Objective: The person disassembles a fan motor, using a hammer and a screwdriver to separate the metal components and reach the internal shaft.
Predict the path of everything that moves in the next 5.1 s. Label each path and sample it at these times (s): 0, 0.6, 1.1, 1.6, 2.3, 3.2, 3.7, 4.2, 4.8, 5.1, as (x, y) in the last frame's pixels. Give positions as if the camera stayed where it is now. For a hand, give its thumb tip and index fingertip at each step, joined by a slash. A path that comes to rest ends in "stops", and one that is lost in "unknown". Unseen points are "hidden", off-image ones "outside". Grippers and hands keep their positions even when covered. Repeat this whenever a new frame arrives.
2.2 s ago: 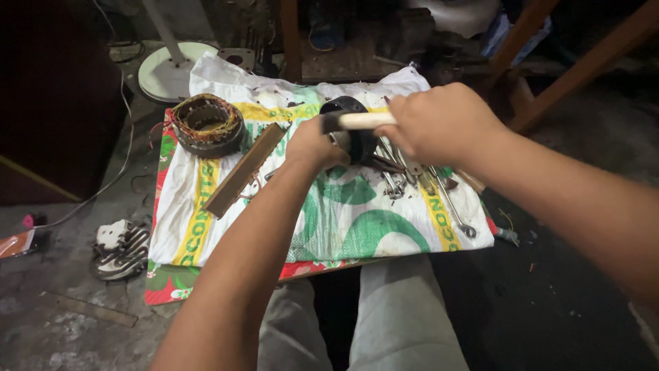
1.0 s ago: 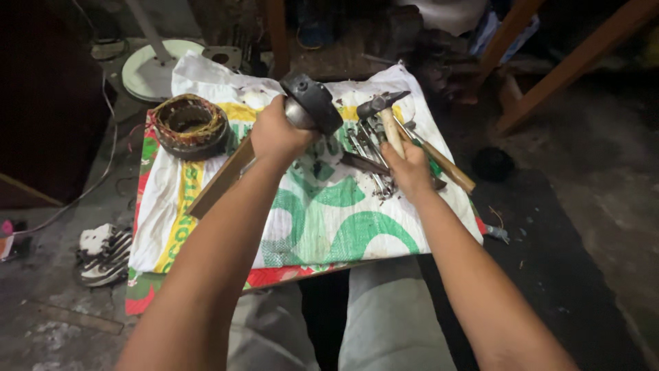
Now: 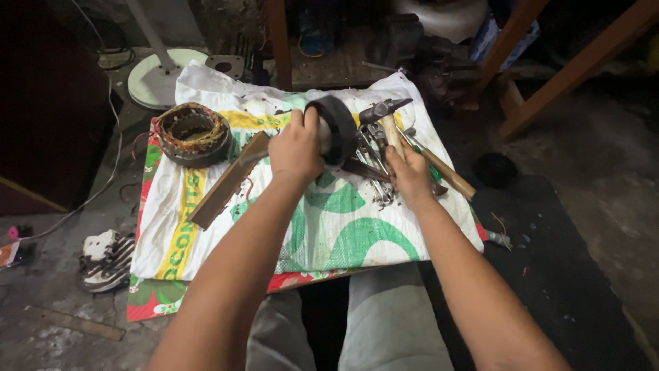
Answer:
hammer with pale wooden handle: (391, 132) (389, 130) (389, 130) (385, 130) (376, 133) (363, 125) (358, 130) (392, 93) (401, 91) (374, 128)
silver rotor with shaft: (320, 135) (328, 142) (330, 134) (325, 140) (326, 142) (325, 145) (323, 151) (323, 148) (320, 148) (326, 148)
black round motor cover: (336, 130) (347, 140) (347, 137) (343, 138) (340, 139) (339, 139) (342, 144) (339, 140) (337, 140) (344, 141)
left hand: (313, 157)/(311, 115) (339, 171)/(320, 132) (298, 140)/(296, 133) (278, 107)/(282, 136) (310, 118)/(299, 150) (296, 130)/(303, 156) (276, 139)/(286, 169) (284, 139)/(292, 165) (277, 140)/(285, 166) (285, 138)/(293, 163)
right hand: (390, 147)/(387, 156) (390, 146)/(386, 160) (390, 147)/(387, 161) (389, 146)/(385, 161) (387, 148)/(409, 143) (380, 144)/(405, 132) (374, 149)/(398, 135) (416, 118)/(438, 107) (419, 112)/(440, 107) (388, 146)/(417, 134)

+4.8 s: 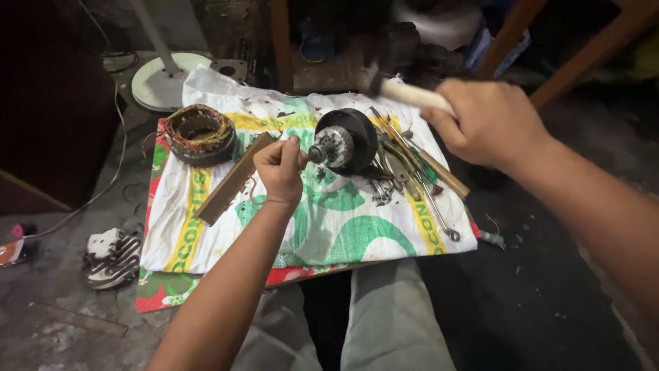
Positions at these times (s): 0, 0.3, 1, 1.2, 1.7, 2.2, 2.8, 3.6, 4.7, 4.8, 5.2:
hammer with pale wooden handle: (412, 95) (385, 129) (372, 133) (369, 111) (388, 130) (421, 136) (448, 108) (470, 123) (423, 146) (394, 163) (571, 94)
silver rotor with shaft: (333, 147) (338, 148) (328, 151) (329, 154) (333, 149) (334, 149) (350, 98) (345, 118) (336, 114) (335, 119) (337, 112)
black round motor cover: (349, 140) (355, 142) (344, 145) (347, 149) (350, 145) (351, 143) (354, 116) (345, 133) (338, 130) (328, 123) (338, 128)
left hand: (293, 139)/(300, 164) (300, 138)/(307, 162) (300, 144)/(291, 172) (292, 143)/(295, 168) (292, 140)/(290, 163) (289, 129)/(294, 152) outside/(346, 35) (362, 17)/(353, 40) (350, 19)/(341, 55) (355, 20)/(350, 55) (348, 7)/(337, 47)
right hand: (428, 114)/(447, 111) (398, 146)/(425, 136) (384, 147)/(414, 137) (388, 125)/(420, 113) (402, 144)/(430, 135) (429, 149)/(436, 164) (443, 134)/(441, 143) (459, 145)/(450, 154) (415, 159)/(415, 166) (395, 178)/(402, 192) (508, 140)/(480, 150)

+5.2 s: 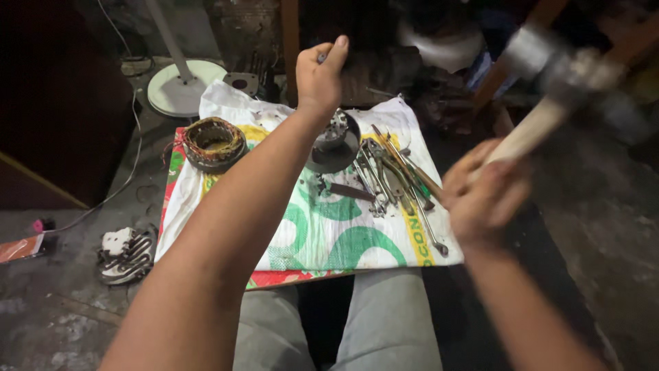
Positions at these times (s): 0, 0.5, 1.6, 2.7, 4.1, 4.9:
hammer with pale wooden handle: (532, 128) (515, 100) (386, 188) stops
silver rotor with shaft: (333, 129) (328, 134) (325, 170) (313, 163) (316, 151) (310, 169)
left hand: (346, 37)/(335, 70) (345, 52)/(342, 81) (333, 97)/(330, 120) (305, 126)/(308, 139) (295, 140)/(285, 154) (314, 195)/(323, 155)
right hand: (479, 165)/(457, 172) (501, 143)/(481, 154) (388, 202)/(398, 194) (398, 200)/(400, 196) stops

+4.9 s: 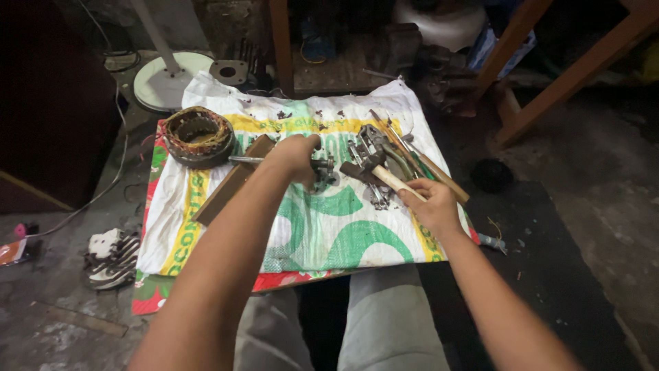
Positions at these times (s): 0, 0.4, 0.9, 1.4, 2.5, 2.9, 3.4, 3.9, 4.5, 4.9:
hammer with pale wooden handle: (390, 178) (375, 144) (372, 154) stops
dark flat metal bar tool: (360, 174) (360, 174) (338, 155) (309, 165) (307, 169) (308, 171) (312, 171) (314, 170) (310, 170) (309, 171)
left hand: (310, 192)/(318, 149) (301, 188)/(306, 149) (305, 186)/(306, 147) (306, 184)/(302, 145) (307, 183)/(303, 148) stops
right hand: (402, 194)/(404, 188) (375, 154)/(381, 141) (349, 163)/(352, 150) (317, 173)/(312, 154) (320, 182)/(318, 156) (321, 178)/(317, 153) stops

